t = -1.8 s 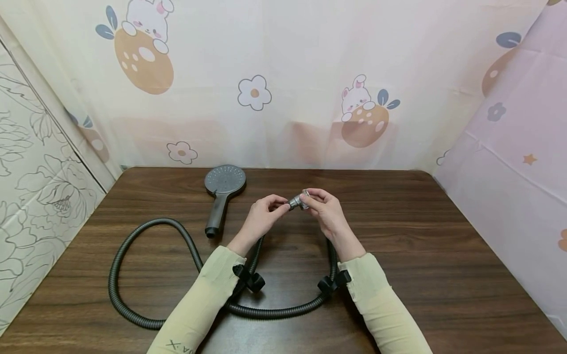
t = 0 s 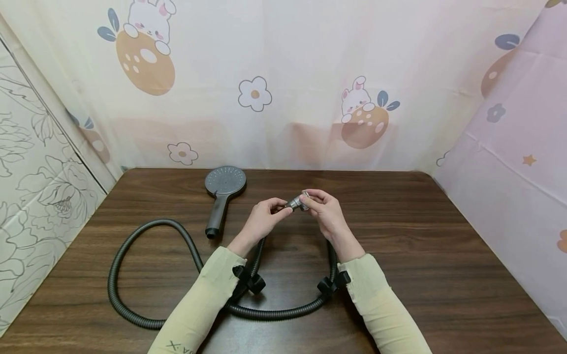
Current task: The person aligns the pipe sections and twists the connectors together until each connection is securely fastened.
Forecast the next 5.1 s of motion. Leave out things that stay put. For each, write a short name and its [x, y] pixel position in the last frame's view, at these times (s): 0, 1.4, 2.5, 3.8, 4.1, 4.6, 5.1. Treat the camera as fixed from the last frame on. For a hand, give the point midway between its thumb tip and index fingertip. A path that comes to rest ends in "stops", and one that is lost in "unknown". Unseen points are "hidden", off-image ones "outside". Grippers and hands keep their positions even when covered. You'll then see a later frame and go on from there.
silver metal valve connector: [299, 202] [297, 202] [297, 206] [296, 209] stops
left hand: [300, 208] [295, 208] [292, 214] [290, 215] [288, 216] stops
right hand: [311, 194] [311, 196] [311, 202] [310, 204] stops

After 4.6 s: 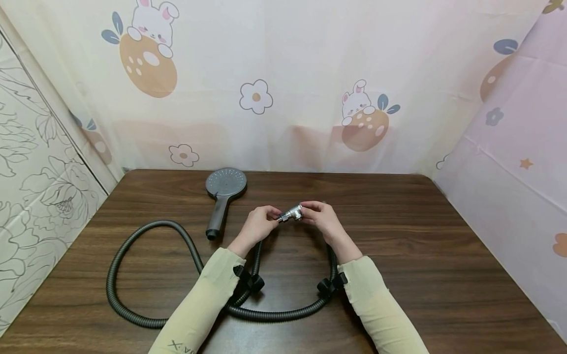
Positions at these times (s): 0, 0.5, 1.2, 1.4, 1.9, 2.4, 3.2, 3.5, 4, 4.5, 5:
right hand: [309, 207] [309, 209] [308, 212] [308, 213] [308, 214] [309, 213] [311, 211] [312, 211] [314, 209] [321, 206] [325, 205]

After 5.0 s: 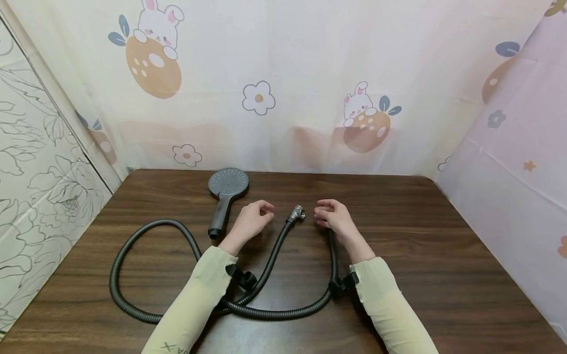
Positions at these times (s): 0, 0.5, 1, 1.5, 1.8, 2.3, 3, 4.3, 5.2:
left hand: [282, 211] [275, 210] [267, 208] [261, 205] [256, 203] [246, 200] [234, 200] [232, 207] [233, 206]
right hand: [327, 206] [330, 206] [335, 206] [336, 207] stops

